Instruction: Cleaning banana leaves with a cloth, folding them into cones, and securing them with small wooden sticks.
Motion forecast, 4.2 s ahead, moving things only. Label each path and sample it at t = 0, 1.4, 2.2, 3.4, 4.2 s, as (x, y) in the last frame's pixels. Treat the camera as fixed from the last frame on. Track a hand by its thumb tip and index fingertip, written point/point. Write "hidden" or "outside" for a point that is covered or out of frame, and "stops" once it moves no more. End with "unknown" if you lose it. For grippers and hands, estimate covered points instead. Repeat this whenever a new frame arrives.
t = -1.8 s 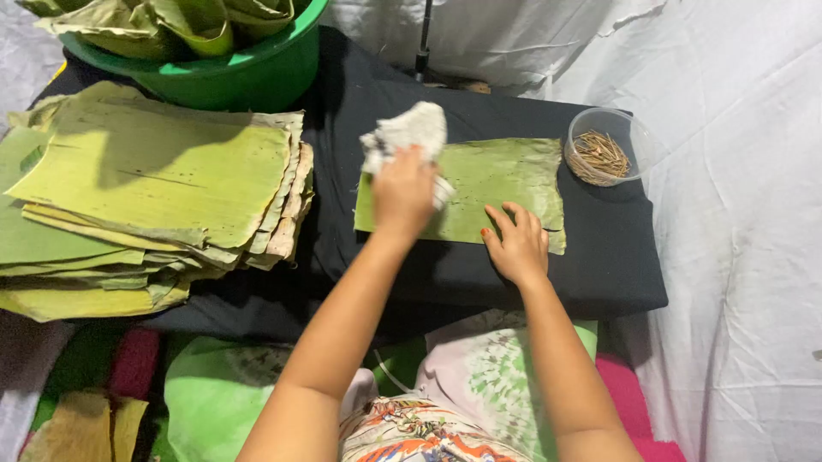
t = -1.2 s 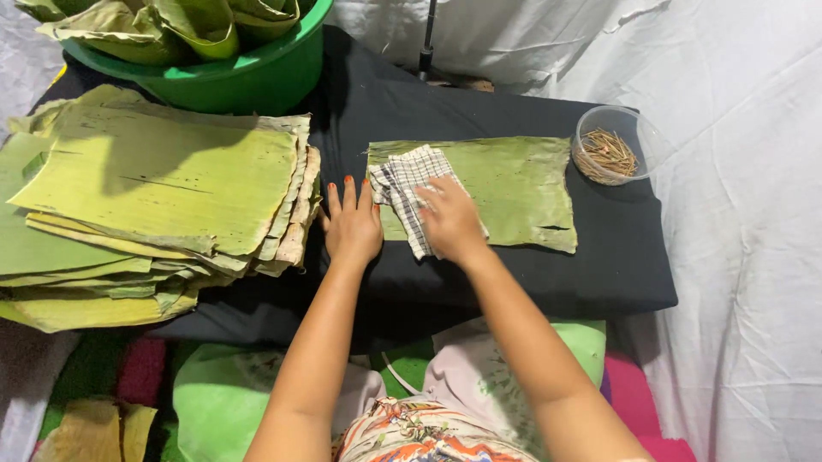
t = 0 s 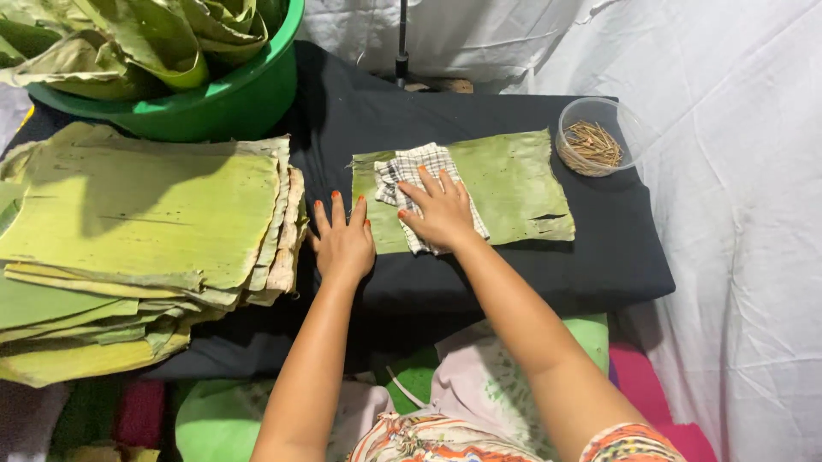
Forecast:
white checkered cloth: (424, 193) (541, 201) (486, 161) (522, 203) (615, 231)
left hand: (366, 225)/(362, 204) (368, 223)/(361, 201) (366, 221)/(361, 200) (366, 221)/(359, 199) (354, 258)/(365, 225)
right hand: (401, 213)/(401, 187) (537, 203)/(530, 191) (466, 168)/(473, 146) (506, 211)/(504, 190) (581, 239)/(575, 210)

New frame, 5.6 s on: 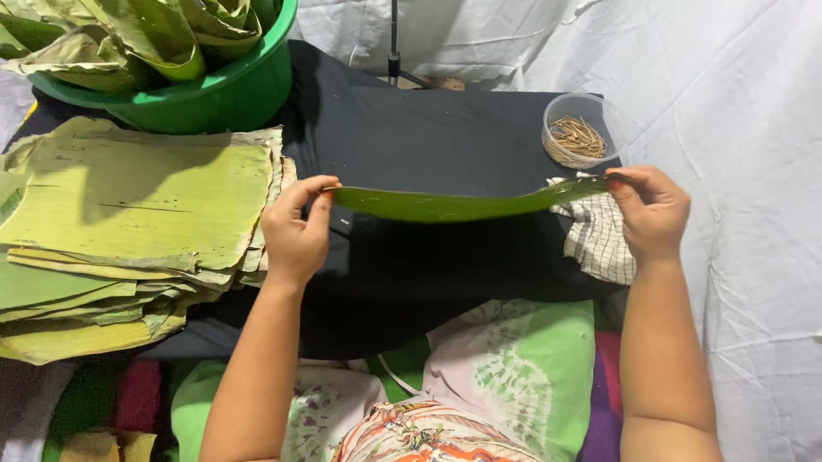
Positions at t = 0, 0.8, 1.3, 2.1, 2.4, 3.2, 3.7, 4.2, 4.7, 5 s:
white checkered cloth: (600, 231) (600, 231) (600, 231) (590, 211) (588, 206) (369, 185) (418, 142) (479, 124) (434, 180) (522, 175)
banana leaf piece: (462, 205) (455, 178) (448, 171) (437, 161) stops
left hand: (326, 196)/(335, 182) (333, 143)/(342, 140) (342, 148)/(348, 147) (356, 205)/(355, 191) (356, 212)/(360, 198) (362, 215)/(361, 206) (357, 215)/(361, 194) (354, 214)/(360, 195) (358, 207)/(361, 193) (359, 208)/(361, 193)
right hand: (609, 183)/(613, 176) (559, 124)/(562, 118) (532, 126)/(535, 119) (589, 222)/(596, 206) (599, 213)/(605, 202) (371, 207)/(363, 185) (411, 162)/(418, 137) (485, 135)/(484, 117) (436, 197)/(439, 171) (527, 183)/(530, 171)

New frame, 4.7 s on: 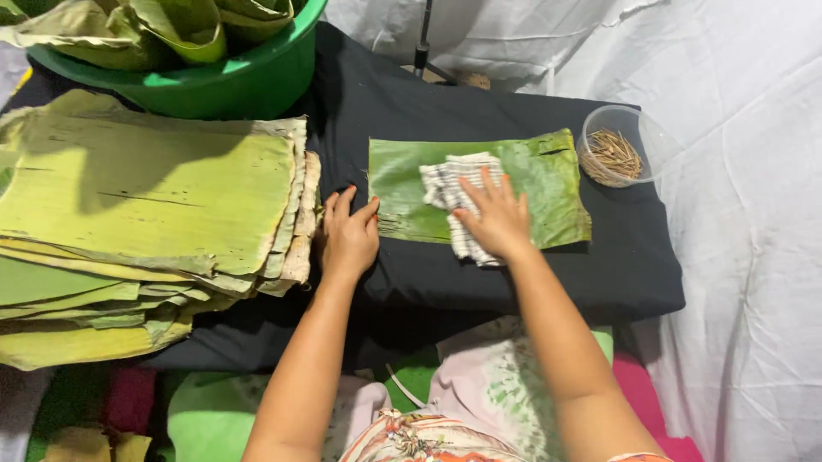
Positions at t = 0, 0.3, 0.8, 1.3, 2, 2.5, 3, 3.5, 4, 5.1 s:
white checkered cloth: (465, 203) (557, 202) (438, 198) (548, 193) (503, 164) (500, 167) (537, 206) (616, 238) (651, 260) (661, 257)
banana leaf piece: (495, 182) (495, 182) (495, 182) (495, 182) (495, 182) (495, 182) (495, 182) (495, 182) (495, 182) (495, 203)
left hand: (374, 217)/(378, 202) (374, 218)/(378, 202) (371, 217)/(375, 201) (369, 219)/(372, 202) (371, 220)/(375, 205) (371, 220)/(375, 204) (371, 216)/(375, 202) (369, 219)/(374, 203) (372, 239)/(369, 199) (377, 225)/(376, 224)
right hand: (457, 212)/(461, 184) (552, 203)/(556, 191) (413, 207)/(412, 179) (527, 192)/(529, 173) (481, 168)/(488, 145) (486, 164)/(490, 149) (519, 205)/(522, 183) (609, 226)/(614, 207) (608, 240)/(613, 217) (578, 237)/(582, 218)

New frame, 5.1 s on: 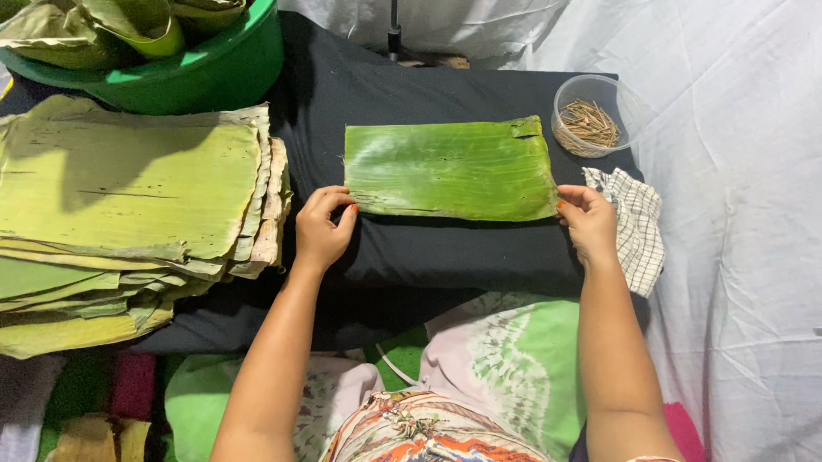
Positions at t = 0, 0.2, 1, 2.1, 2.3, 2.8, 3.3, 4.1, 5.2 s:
banana leaf piece: (450, 169) (449, 171) (443, 173) (460, 156) (448, 163) (444, 175) (438, 171) (421, 178) (465, 150)
left hand: (356, 206)/(354, 206) (346, 202)/(342, 209) (331, 204)/(342, 174) (329, 136)/(333, 131) (336, 137)/(338, 133) (353, 165)/(346, 147) (344, 159)/(349, 147) (339, 144)/(333, 147) (452, 189)/(467, 142)
right hand: (560, 208)/(563, 188) (561, 208)/(560, 191) (564, 217)/(559, 191) (591, 96)/(601, 88) (566, 113)/(571, 103) (537, 136)/(534, 123) (561, 123)/(541, 126) (520, 157)/(498, 169) (483, 198)/(489, 189)

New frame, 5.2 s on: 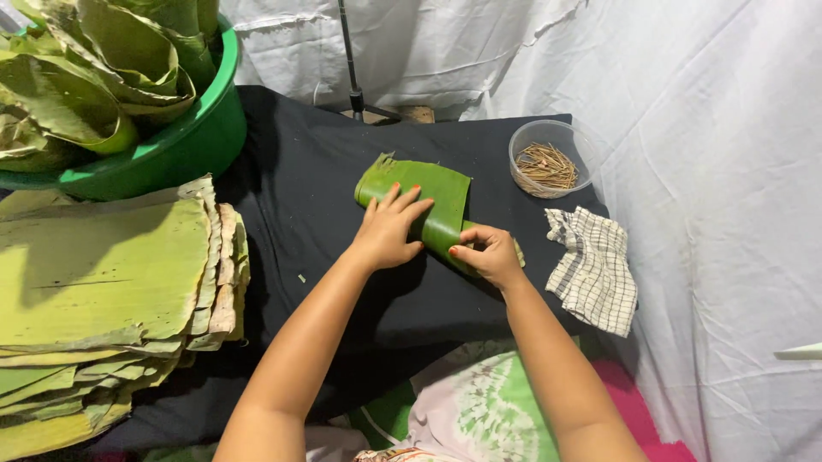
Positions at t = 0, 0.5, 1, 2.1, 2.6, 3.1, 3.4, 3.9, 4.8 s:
banana leaf piece: (430, 208) (460, 231) (438, 245) (437, 218) (420, 180) (420, 178) (398, 197) (388, 241) (412, 276)
left hand: (419, 249)/(430, 202) (417, 260)/(420, 216) (409, 250)/(424, 245) (407, 248)/(413, 223) (410, 227)/(401, 201) (435, 252)/(412, 216) (403, 220)/(352, 175) (400, 242)/(356, 260) (402, 268)/(402, 261)
right hand: (451, 255)/(457, 245) (465, 269)/(470, 258) (473, 248)/(476, 246) (462, 245)/(475, 199) (440, 246)/(457, 224) (437, 265)/(443, 239) (440, 272)/(445, 239) (442, 280)/(438, 247) (449, 268)/(428, 259)

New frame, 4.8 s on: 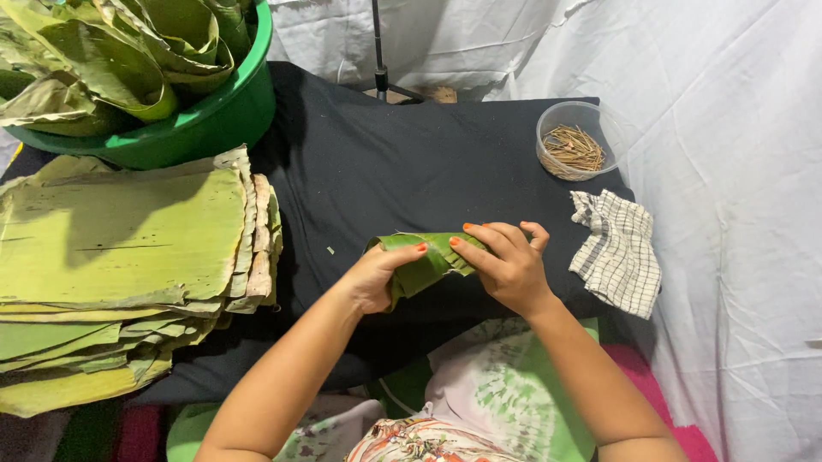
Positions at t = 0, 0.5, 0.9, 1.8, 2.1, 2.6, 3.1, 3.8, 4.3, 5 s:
banana leaf piece: (433, 257) (454, 234) (467, 200) (482, 139) (489, 142) stops
left hand: (423, 249)/(422, 243) (439, 233)/(433, 235) (461, 197)/(450, 202) (475, 146)/(473, 147) (484, 148)/(483, 150) (488, 151)/(485, 152) (487, 152)/(484, 153) (493, 148)/(484, 151) stops
right hand: (470, 249)/(451, 240) (478, 243)/(456, 232) (496, 217)/(477, 201) (551, 141)/(543, 140) (554, 140)/(544, 144) (549, 156)/(552, 155) (555, 149)/(552, 154) (519, 143)/(509, 139) (514, 145)/(510, 146) (512, 142)/(506, 138)

